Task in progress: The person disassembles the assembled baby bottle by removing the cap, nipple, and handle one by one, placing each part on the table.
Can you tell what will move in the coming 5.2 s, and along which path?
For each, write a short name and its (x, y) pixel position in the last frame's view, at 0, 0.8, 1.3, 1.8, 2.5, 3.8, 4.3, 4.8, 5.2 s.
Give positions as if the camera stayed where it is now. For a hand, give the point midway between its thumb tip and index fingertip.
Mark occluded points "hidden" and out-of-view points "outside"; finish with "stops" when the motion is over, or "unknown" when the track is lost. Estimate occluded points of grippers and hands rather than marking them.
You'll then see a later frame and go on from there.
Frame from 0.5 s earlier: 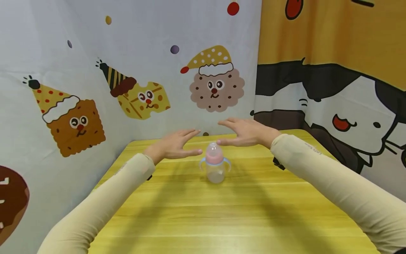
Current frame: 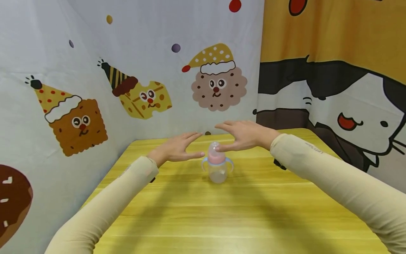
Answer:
clear baby bottle with pink nipple collar and blue handles: (217, 168) (217, 168) (217, 168) (217, 170) (218, 170) (212, 161) (208, 158) (213, 150) (211, 148)
clear dome-shaped bottle cap: (216, 149) (216, 149) (216, 149) (214, 150) (215, 150) (219, 143) (223, 140) (229, 136) (229, 134)
right hand: (217, 137) (218, 148) (210, 151) (208, 151) (211, 156) (215, 147) (219, 144) (225, 138) (224, 138)

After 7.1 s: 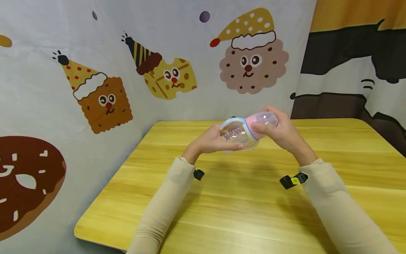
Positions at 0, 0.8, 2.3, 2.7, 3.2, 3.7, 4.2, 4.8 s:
clear baby bottle with pink nipple collar and blue handles: (240, 133) (241, 133) (240, 128) (239, 128) (238, 125) (235, 124) (232, 118) (232, 118)
clear dome-shaped bottle cap: (265, 121) (267, 118) (287, 102) (288, 97) (292, 95) (293, 97) (300, 103) (298, 121)
left hand: (244, 139) (244, 138) (240, 135) (235, 132) (232, 131) (231, 127) (228, 122) (226, 123)
right hand: (256, 123) (259, 121) (281, 102) (283, 97) (288, 95) (292, 99) (300, 103) (302, 122)

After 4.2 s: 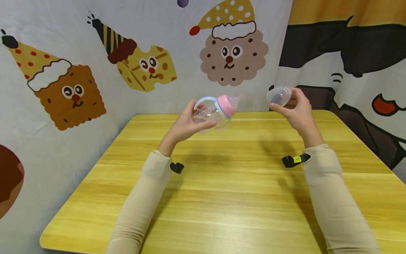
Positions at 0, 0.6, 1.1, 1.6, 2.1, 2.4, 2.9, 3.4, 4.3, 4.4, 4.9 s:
clear dome-shaped bottle cap: (279, 96) (277, 114) (279, 118) (278, 122) (277, 124) (277, 123) (277, 124) (277, 125) (276, 128) stops
right hand: (279, 96) (280, 115) (283, 119) (281, 123) (281, 124) (282, 123) (281, 124) (281, 126) (280, 128) stops

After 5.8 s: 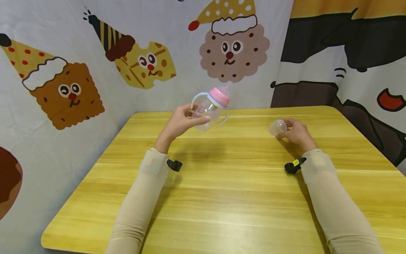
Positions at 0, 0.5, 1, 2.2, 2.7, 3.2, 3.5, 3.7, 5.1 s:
clear baby bottle with pink nipple collar and blue handles: (211, 107) (211, 107) (211, 107) (216, 110) (221, 112) (228, 118) (230, 119) (229, 120) (230, 128)
left hand: (206, 115) (206, 115) (206, 114) (211, 117) (215, 119) (224, 124) (225, 125) (225, 126) (226, 135)
right hand: (282, 128) (286, 115) (286, 108) (273, 93) (257, 99) (247, 106) (246, 109) (246, 111) (242, 119)

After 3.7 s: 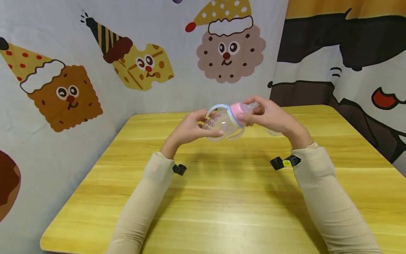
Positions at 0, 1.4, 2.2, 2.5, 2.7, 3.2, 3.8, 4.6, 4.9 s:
clear baby bottle with pink nipple collar and blue handles: (226, 120) (227, 128) (224, 127) (225, 127) (226, 127) (230, 129) (232, 126) (225, 127) (224, 129)
left hand: (222, 126) (223, 135) (221, 133) (222, 133) (224, 132) (227, 135) (231, 133) (225, 135) (225, 135)
right hand: (243, 111) (238, 119) (237, 118) (237, 117) (237, 117) (242, 121) (244, 118) (239, 122) (238, 121)

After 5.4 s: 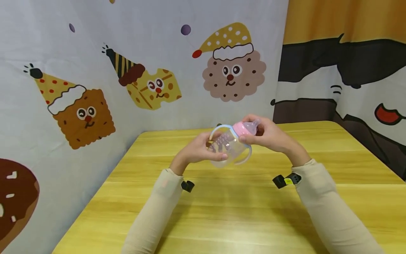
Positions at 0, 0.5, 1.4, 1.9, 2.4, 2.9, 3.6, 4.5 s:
right hand: (241, 135) (248, 118) (250, 132) (247, 129) (256, 122) (259, 125) (253, 131) (252, 135)

